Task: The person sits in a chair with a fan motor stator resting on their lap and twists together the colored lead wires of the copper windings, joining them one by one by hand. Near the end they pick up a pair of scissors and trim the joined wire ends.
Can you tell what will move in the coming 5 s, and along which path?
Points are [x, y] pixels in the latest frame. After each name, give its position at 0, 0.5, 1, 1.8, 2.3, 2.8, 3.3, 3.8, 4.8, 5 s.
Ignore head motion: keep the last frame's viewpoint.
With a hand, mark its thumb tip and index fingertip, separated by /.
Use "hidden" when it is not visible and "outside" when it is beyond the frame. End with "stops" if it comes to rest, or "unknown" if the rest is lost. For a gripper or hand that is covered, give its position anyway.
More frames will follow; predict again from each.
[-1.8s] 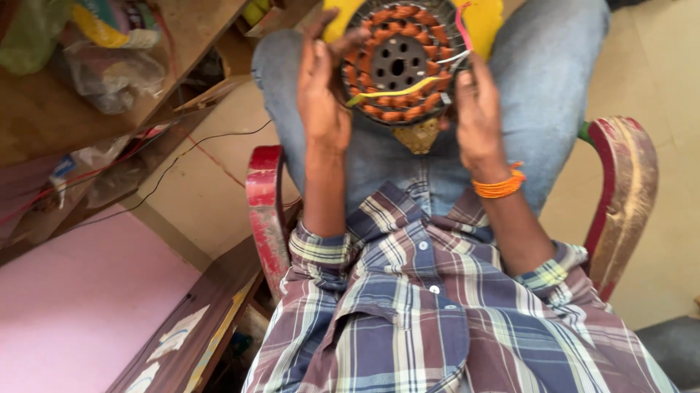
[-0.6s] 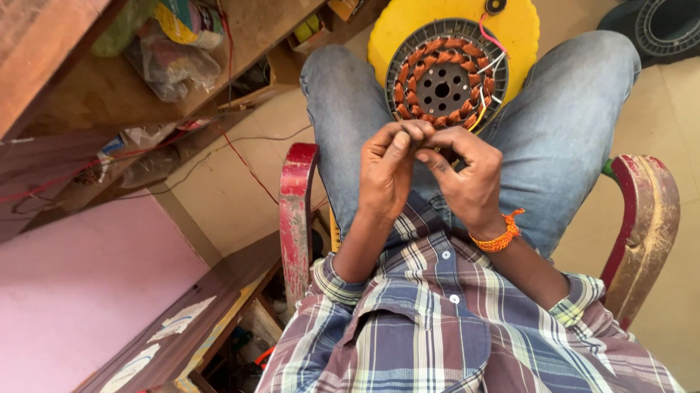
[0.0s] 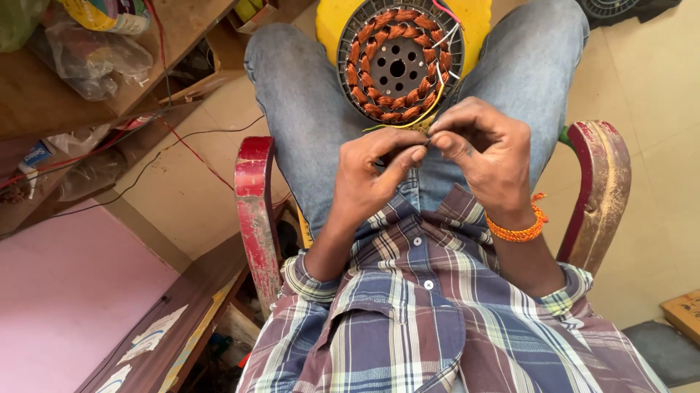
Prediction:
left hand: [422, 149]/[422, 137] [415, 121]/[417, 116] [439, 132]/[431, 127] [435, 128]/[427, 123] [411, 109]/[412, 100] [426, 111]/[423, 84] [429, 115]/[428, 90] [428, 116]/[426, 94] [464, 65]/[497, 34] [467, 57]/[495, 21]
right hand: [436, 138]/[438, 126] [486, 109]/[474, 102] [461, 106]/[455, 106] [461, 100]/[453, 104] [480, 87]/[482, 80] [451, 75]/[466, 53] [478, 66]/[488, 63] [473, 76]/[485, 44] [512, 91]/[502, 92] [518, 80]/[509, 80]

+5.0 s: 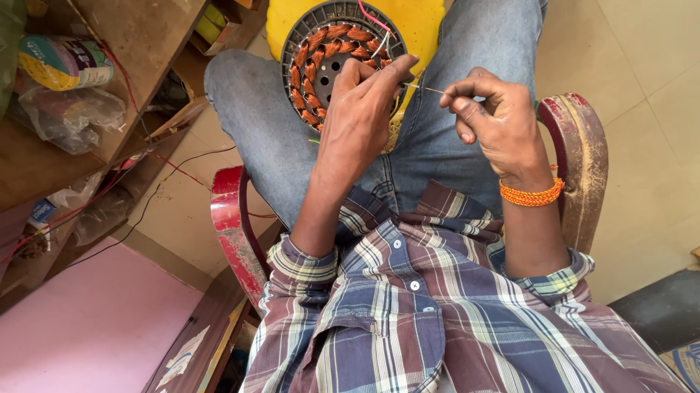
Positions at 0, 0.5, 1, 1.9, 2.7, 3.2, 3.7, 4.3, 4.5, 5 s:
left hand: [394, 94]/[410, 60] [408, 95]/[410, 79] [416, 91]/[414, 77] [408, 97]/[412, 79] [413, 89]/[411, 81] [411, 92]/[409, 81] [401, 88]/[398, 78] [404, 90]/[401, 78] [405, 98]/[405, 83] [403, 85]/[401, 71]
right hand: [453, 100]/[444, 102] [449, 100]/[442, 102] [450, 101]/[443, 103] [454, 101]/[447, 100] [441, 96]/[448, 87] [443, 118]/[443, 108] [417, 94]/[418, 89] [426, 104]/[421, 96] [423, 67]/[423, 62] [416, 74]/[420, 66]

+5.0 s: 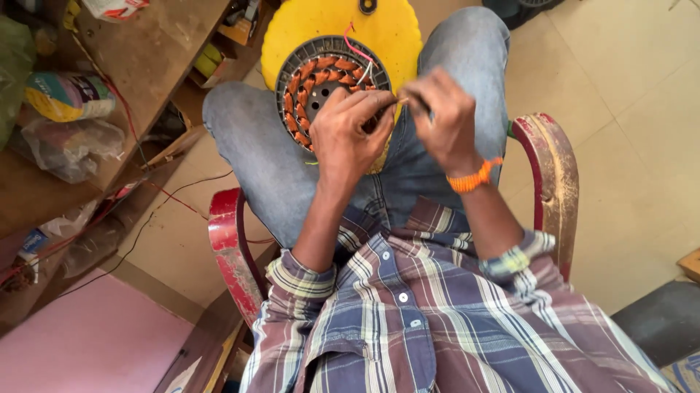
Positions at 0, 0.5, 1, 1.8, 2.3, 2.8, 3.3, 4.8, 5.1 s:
left hand: [395, 105]/[392, 93] [390, 100]/[388, 88] [388, 107]/[386, 94] [384, 103]/[381, 89] [374, 97]/[369, 91] [372, 96]/[366, 88] [377, 89]/[371, 82] [369, 88]/[362, 84] [370, 96]/[367, 90]
right hand: [406, 96]/[409, 89] [402, 105]/[404, 99] [403, 96]/[407, 93] [395, 99]/[401, 93] [417, 77]/[400, 87] [394, 83]/[387, 82] [393, 73]/[387, 76] [374, 89]/[380, 78] [378, 91]/[392, 89]

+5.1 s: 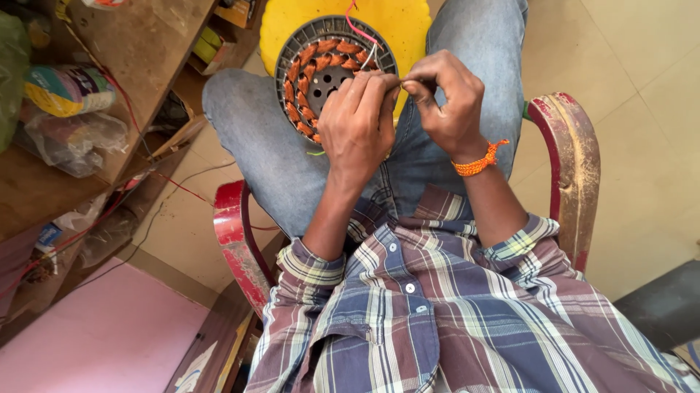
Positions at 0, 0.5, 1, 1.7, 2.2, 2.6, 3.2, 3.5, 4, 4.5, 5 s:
left hand: [394, 86]/[391, 80] [393, 85]/[390, 76] [396, 82]/[393, 71] [387, 80]/[383, 71] [393, 89]/[392, 79] [388, 85]/[384, 76] [390, 94]/[392, 82] [388, 92]/[387, 82] [389, 95]/[390, 87] [388, 89]/[387, 81] [379, 71]/[377, 60]
right hand: [402, 80]/[415, 77] [397, 94]/[407, 63] [412, 74]/[413, 76] [395, 77]/[403, 67] [420, 78]/[415, 76] [395, 81]/[406, 72] [401, 100]/[406, 84] [396, 90]/[407, 82] [410, 81]/[413, 87] [401, 87]/[410, 80] [404, 15]/[401, 23]

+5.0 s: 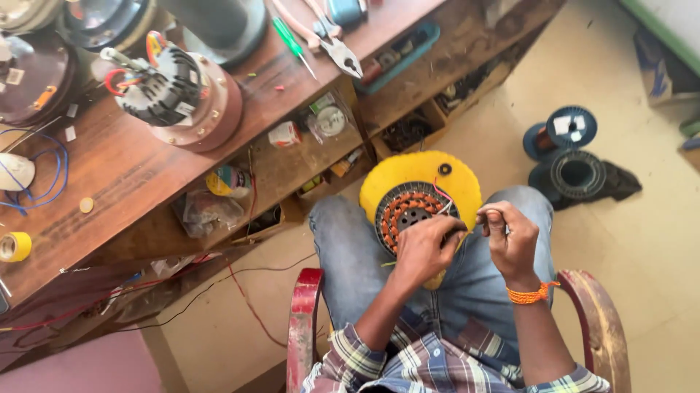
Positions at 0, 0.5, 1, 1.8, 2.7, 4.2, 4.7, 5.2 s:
fan motor stator with copper windings and lead wires: [412, 219] [412, 219] [412, 219] [412, 219] [412, 219] [405, 229] [421, 233] [418, 238]
metal scissors: hidden outside outside [482, 251] [456, 251] [513, 147] [502, 233] [482, 238]
left hand: [462, 235]/[461, 228] [424, 228]/[421, 224] [399, 216]/[397, 211] [426, 229]/[425, 226] [452, 237]/[445, 230] [404, 220]/[401, 203] [458, 211]/[454, 207] [460, 225]/[460, 218]
right hand: [486, 207]/[481, 211] outside outside [456, 299]/[454, 274] [450, 295]/[459, 261] [517, 141]/[516, 115] [483, 277]/[486, 240] [475, 285]/[485, 243]

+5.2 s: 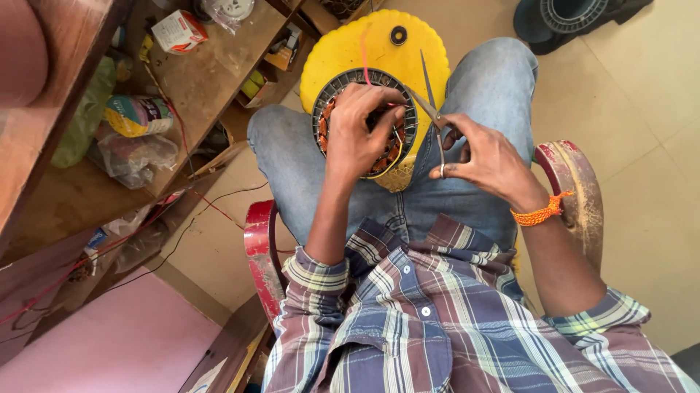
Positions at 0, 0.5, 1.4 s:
metal scissors: [435, 117] [418, 112] [435, 116]
right hand: [430, 177]/[441, 122] [416, 171]/[427, 120] [428, 159]/[448, 129]

